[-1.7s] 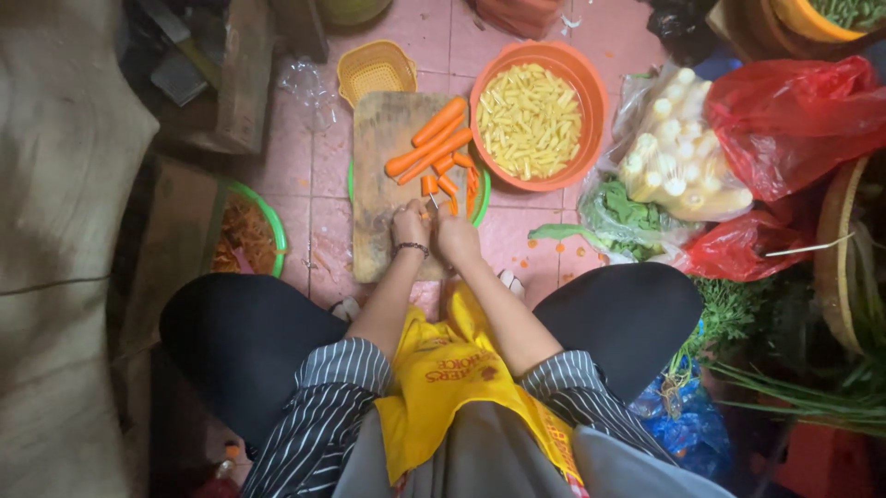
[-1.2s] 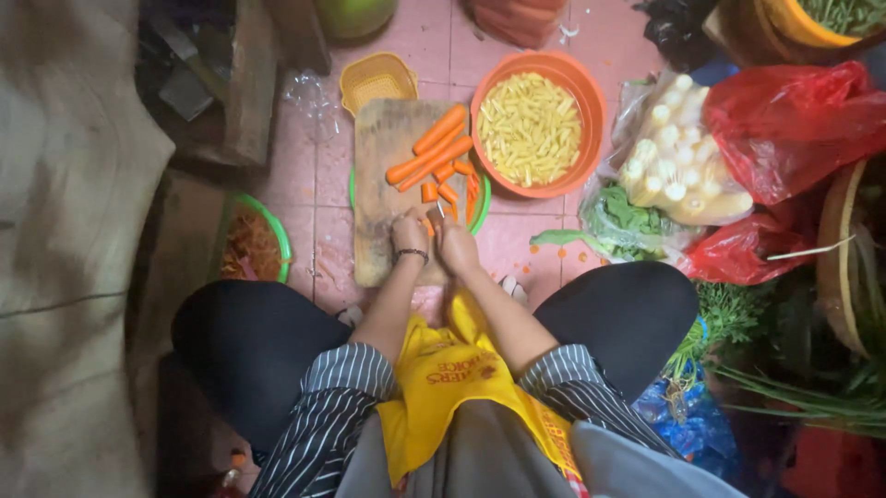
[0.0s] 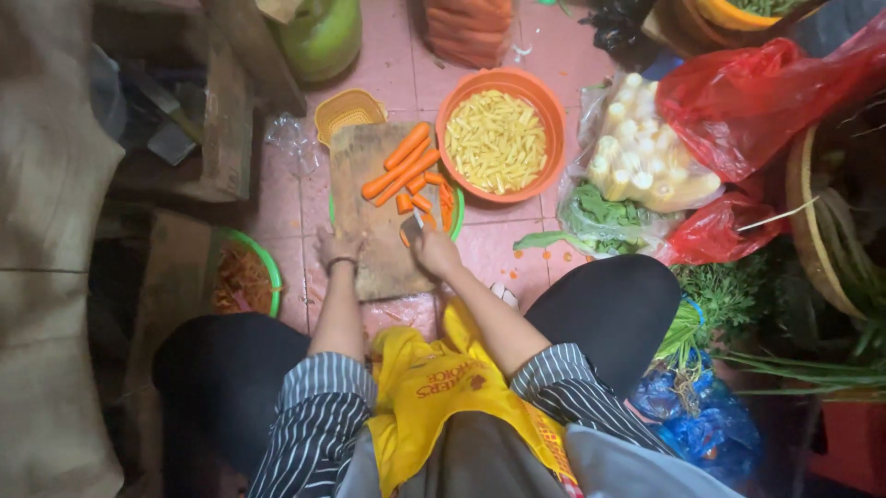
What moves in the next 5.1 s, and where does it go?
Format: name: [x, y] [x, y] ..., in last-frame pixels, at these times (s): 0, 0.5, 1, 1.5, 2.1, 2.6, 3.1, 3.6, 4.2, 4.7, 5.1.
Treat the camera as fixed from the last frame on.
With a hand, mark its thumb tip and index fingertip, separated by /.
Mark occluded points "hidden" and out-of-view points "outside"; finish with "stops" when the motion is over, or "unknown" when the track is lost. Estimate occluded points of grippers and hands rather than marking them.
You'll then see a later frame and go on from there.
kitchen knife: [413, 224] [404, 238] [422, 221] [429, 225] [408, 231] [402, 231] [398, 232] [398, 230] [399, 231] [395, 225] [395, 222]
wooden cutting board: [386, 212] [373, 225] [355, 236] [372, 220] stops
short carrot piece: [404, 203] [404, 203] [404, 203] [404, 203] [395, 245] [392, 244] [388, 240] [392, 245] [387, 251] [383, 243] [381, 234]
left hand: [360, 231]/[341, 234] [358, 254]/[348, 250] [336, 266]/[320, 263] [367, 233]/[347, 214] [406, 246]/[395, 240] [405, 244]/[396, 242] [406, 241]/[400, 240] [396, 237]/[394, 235] [393, 239]/[390, 236] [395, 236]/[391, 235] [397, 233]/[394, 233]
right hand: [419, 238]/[425, 233] [412, 254]/[416, 247] [425, 227]/[431, 229] [433, 236]/[436, 234] [421, 246]/[423, 242] [418, 248]/[419, 244] [409, 245]/[413, 241] [408, 243]/[411, 241] [401, 247]/[413, 242] [408, 243]/[413, 239] [408, 237]/[411, 235]

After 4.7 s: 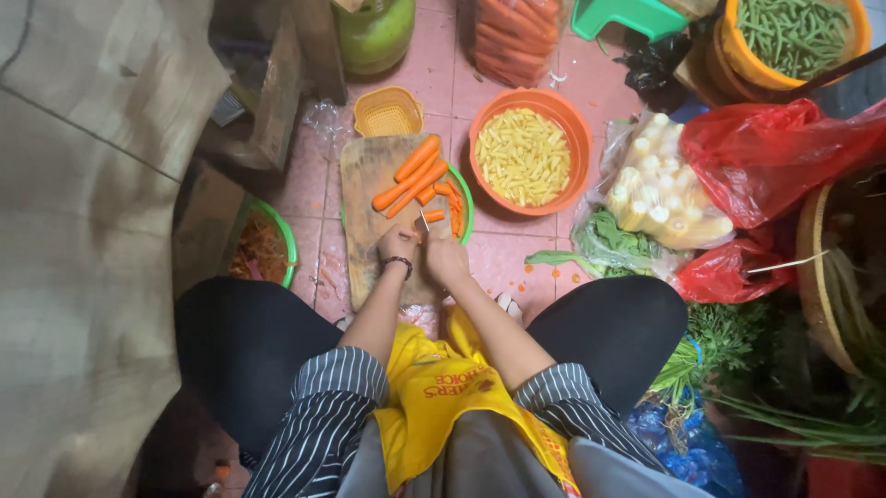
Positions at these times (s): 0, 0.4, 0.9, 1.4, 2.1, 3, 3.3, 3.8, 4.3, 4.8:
kitchen knife: [422, 223] [421, 221] [431, 220] [423, 220] [429, 216] [443, 207] [451, 220] [420, 254] [437, 227] [433, 224]
short carrot piece: hidden hidden hidden hidden [431, 185] [428, 227] [415, 222] [375, 241] [414, 238] [427, 236]
left hand: [416, 235]/[412, 234] [417, 232]/[414, 232] [418, 237]/[418, 234] [409, 219]/[408, 223] [413, 225]/[414, 227] [426, 232]/[422, 223] [417, 226]/[414, 216] [373, 240]/[366, 233] [411, 239]/[411, 232] [421, 227]/[421, 233]
right hand: [433, 241]/[437, 239] [433, 237]/[435, 235] [432, 235]/[441, 232] [436, 238]/[438, 234] [434, 233]/[441, 232] [445, 220]/[454, 222] [448, 234]/[457, 232] [431, 268]/[434, 267] [438, 238]/[448, 232] [440, 242]/[442, 232]

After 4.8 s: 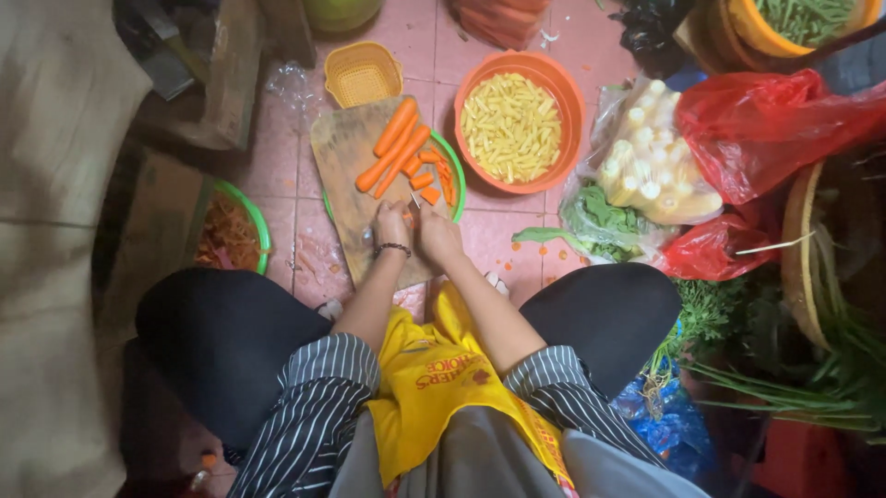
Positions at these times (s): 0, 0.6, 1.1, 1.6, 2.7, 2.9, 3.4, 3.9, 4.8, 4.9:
kitchen knife: [415, 203] [417, 206] [418, 208] [460, 202] [414, 195] [412, 193] [413, 190] [414, 197] stops
short carrot piece: [429, 195] [429, 195] [429, 195] [432, 188] [407, 208] [408, 205] [408, 201] [409, 209] stops
left hand: [403, 203]/[403, 211] [405, 215]/[405, 213] [400, 214]/[400, 211] [427, 204]/[429, 197] [405, 208]/[404, 203] [406, 206]/[406, 202] [400, 196]/[404, 194] [400, 200]/[403, 206] stops
right hand: [423, 224]/[425, 212] [419, 213]/[423, 208] [420, 219]/[424, 213] [455, 212]/[465, 209] [420, 212]/[423, 198] [415, 207]/[422, 203] [420, 203]/[423, 198] [421, 210]/[426, 205] stops

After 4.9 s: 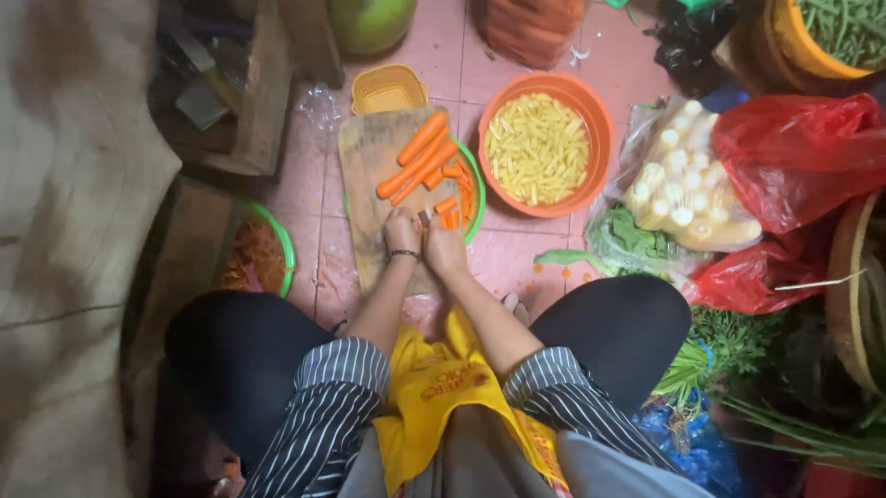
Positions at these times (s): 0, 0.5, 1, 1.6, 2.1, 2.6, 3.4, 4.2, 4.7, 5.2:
kitchen knife: [425, 217] [457, 195] [421, 210] hidden hidden hidden [461, 254] [433, 248] [428, 241] [428, 239]
wooden cutting board: [400, 202] [399, 199] [391, 200] [378, 217] [370, 217] [388, 225] [403, 236] stops
green bowl of carrot sticks: [467, 190] [467, 190] [467, 190] [444, 193] [436, 186] [458, 188] [476, 229] stops
short carrot piece: hidden hidden [395, 206] [395, 206] [395, 206] [395, 206] hidden [417, 267] [419, 252] [421, 252]
left hand: [413, 221]/[414, 220] [380, 223]/[340, 204] [378, 223]/[351, 211] [341, 229]/[325, 225] [323, 224]/[322, 235] [341, 231]/[336, 230] [412, 244]/[411, 236] [427, 261]/[418, 248] [428, 246]/[421, 242] [425, 246]/[420, 242]
right hand: [426, 226]/[435, 226] [454, 198]/[468, 184] [431, 219]/[434, 215] [468, 201]/[471, 201] [462, 188]/[463, 189] [455, 225]/[452, 210] [461, 268]/[479, 257] [436, 263]/[450, 249] [438, 259]/[443, 252] [440, 258]/[442, 253]

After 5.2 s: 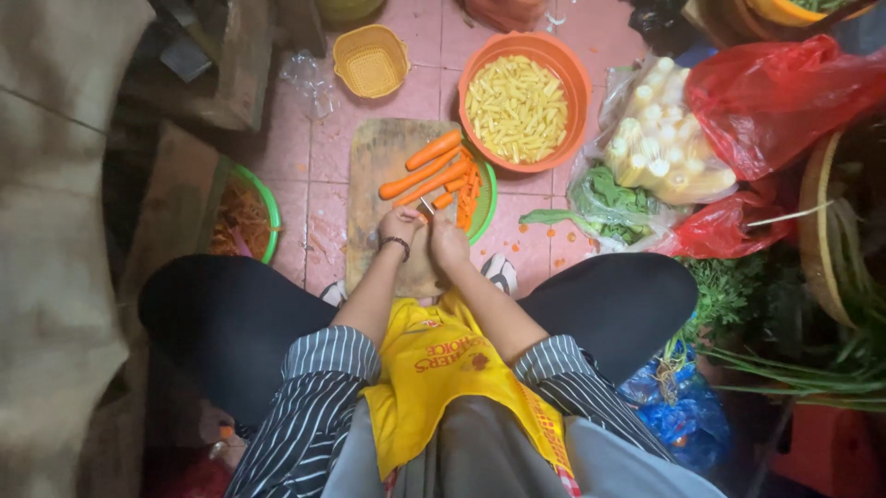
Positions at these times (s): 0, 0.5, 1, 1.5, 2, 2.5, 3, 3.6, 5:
short carrot piece: hidden hidden hidden hidden hidden hidden hidden [420, 225] [406, 209]
left hand: [423, 219]/[418, 214] [419, 217]/[415, 215] [422, 217]/[419, 216] [414, 229]/[364, 199] [421, 226]/[359, 187] [418, 220]/[358, 180] [418, 225]/[359, 187] [418, 227]/[358, 191] [401, 205]/[402, 198]

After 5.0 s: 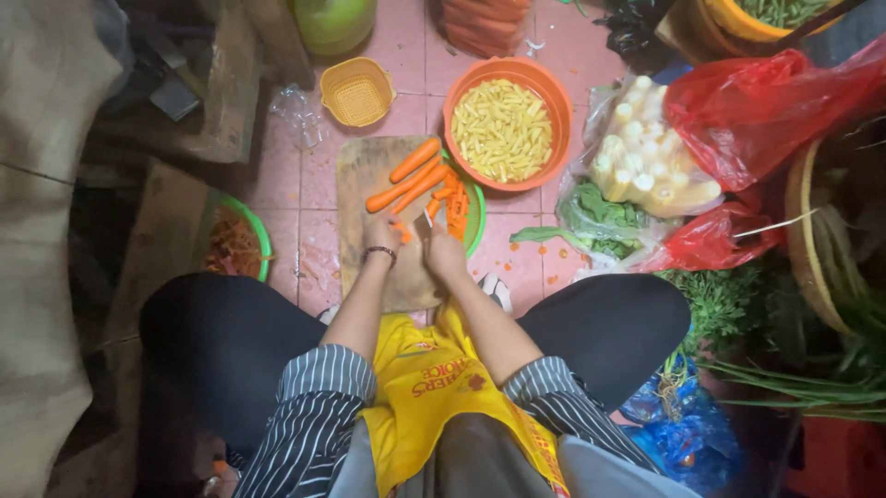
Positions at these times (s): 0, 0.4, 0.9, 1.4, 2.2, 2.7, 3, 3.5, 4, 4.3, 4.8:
kitchen knife: [424, 224] [410, 225] [405, 226] [411, 228] [459, 202] [423, 225] [425, 220] [422, 217] [436, 217] [417, 233] [424, 222]
short carrot piece: hidden hidden hidden hidden [427, 205] [398, 240] [417, 237] [419, 229] [424, 233] hidden hidden
short carrot piece: hidden hidden hidden hidden hidden [417, 199] [417, 199] [417, 199] [417, 199] [410, 204] [409, 227]
left hand: [396, 228]/[397, 220] [395, 224]/[394, 227] [398, 221]/[397, 223] [405, 230]/[394, 219] [438, 222]/[420, 208] [392, 231]/[397, 230] [410, 235]/[406, 227] [412, 230]/[413, 227] [409, 221]/[408, 213] [412, 211]/[414, 207] [400, 237]/[405, 227]
right hand: [426, 238]/[434, 230] [422, 239]/[423, 233] [420, 241]/[420, 234] [425, 241]/[426, 236] [458, 215]/[469, 210] [428, 236]/[436, 229] [429, 231]/[437, 226] [427, 228]/[430, 224] [436, 224]/[446, 224] [420, 246]/[430, 241] [426, 230]/[433, 227]

